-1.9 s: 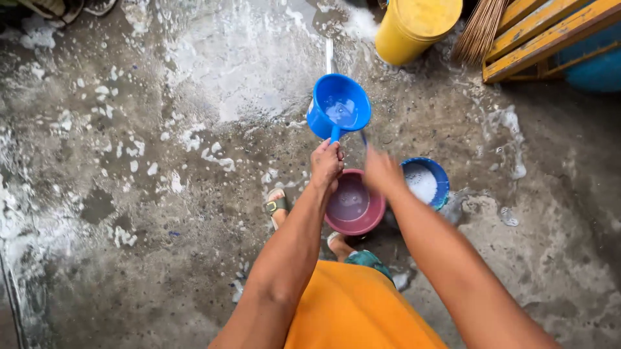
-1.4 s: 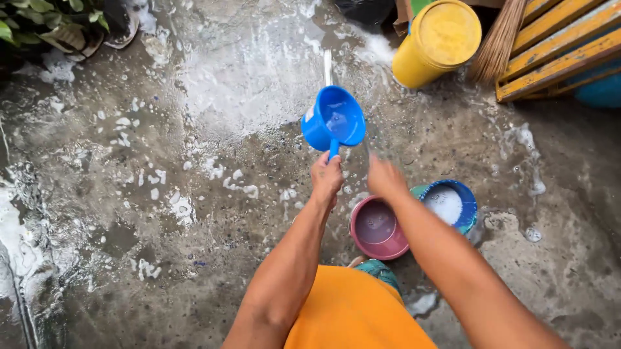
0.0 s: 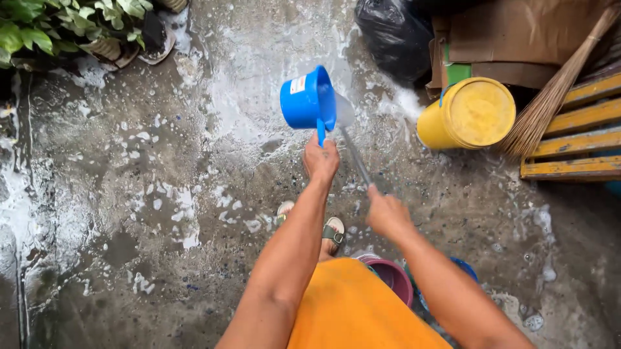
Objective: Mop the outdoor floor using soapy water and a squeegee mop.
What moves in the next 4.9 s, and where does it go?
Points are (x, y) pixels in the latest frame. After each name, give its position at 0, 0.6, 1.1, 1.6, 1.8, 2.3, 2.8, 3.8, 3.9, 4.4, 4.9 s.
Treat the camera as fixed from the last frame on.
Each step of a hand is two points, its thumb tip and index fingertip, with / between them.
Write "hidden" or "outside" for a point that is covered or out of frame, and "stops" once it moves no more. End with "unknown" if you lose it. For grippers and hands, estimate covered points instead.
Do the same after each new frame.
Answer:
blue plastic water dipper: (309, 100) (321, 104) (318, 107) (312, 110) (310, 111) (313, 110) (290, 114) (305, 90) (300, 82) (295, 62) (295, 53)
long-handled squeegee mop with white head: (352, 153) (369, 127) (354, 153) (349, 144) (349, 128) (348, 119) (326, 91) (342, 101) (331, 78) (338, 87) (340, 87)
left hand: (328, 141)/(327, 137) (322, 136)/(324, 137) (324, 137)/(327, 135) (317, 143)/(319, 140) (315, 143)/(318, 140) (316, 146)/(319, 141) (327, 125)/(316, 128) (315, 116)/(319, 116) (309, 113)/(312, 109) (301, 96)/(305, 93) (307, 90)/(308, 84)
right hand: (375, 213)/(372, 186) (406, 197)/(404, 179) (383, 228)/(379, 195) (385, 203)/(374, 176) (376, 172)/(366, 146) (373, 176)/(372, 150) (348, 140)/(353, 125) (371, 146)/(369, 135) (357, 130)/(354, 115) (368, 138)/(366, 124) (373, 138)/(370, 123)

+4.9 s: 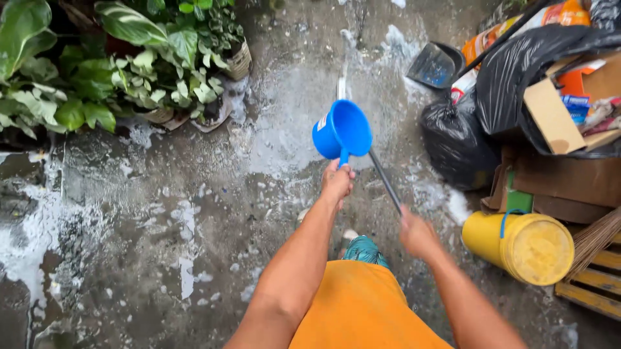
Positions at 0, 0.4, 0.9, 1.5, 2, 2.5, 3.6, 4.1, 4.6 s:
blue plastic water dipper: (342, 131) (330, 126) (319, 121) (304, 116) (304, 114) (308, 118) (334, 115) (344, 115) (342, 120)
long-handled squeegee mop with white head: (376, 164) (360, 90) (337, 75) (319, 83) (323, 67) (322, 78) (355, 80) (366, 90) (376, 103)
left hand: (348, 167)/(349, 160) (340, 163)/(342, 157) (331, 159)/(329, 151) (325, 151)/(323, 144) (322, 152)/(320, 144) (323, 155)/(321, 149) (343, 156)/(341, 147) (349, 151)/(348, 144) (349, 158)/(349, 153)
right hand: (404, 220)/(402, 203) (377, 146)/(379, 137) (363, 135)/(365, 125) (350, 139)/(349, 124) (357, 123)/(355, 112) (358, 130)/(357, 117) (378, 130)/(381, 117) (385, 148)/(384, 132) (398, 175)/(398, 156)

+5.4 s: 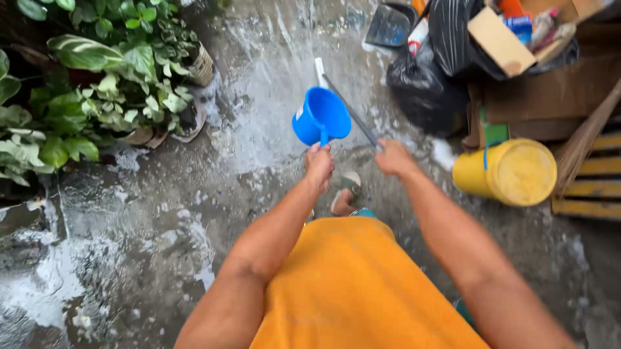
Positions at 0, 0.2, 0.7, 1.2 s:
blue plastic water dipper: (321, 117) (327, 122) (320, 153) (312, 155)
long-handled squeegee mop with white head: (352, 113) (363, 124) (337, 115) (329, 109)
left hand: (329, 146)/(330, 142) (333, 154)/(334, 149) (323, 186)/(324, 181) (318, 186)/(321, 183)
right hand: (379, 152)/(379, 137) (393, 166)/(390, 158) (367, 170)/(367, 160) (360, 161)/(359, 143)

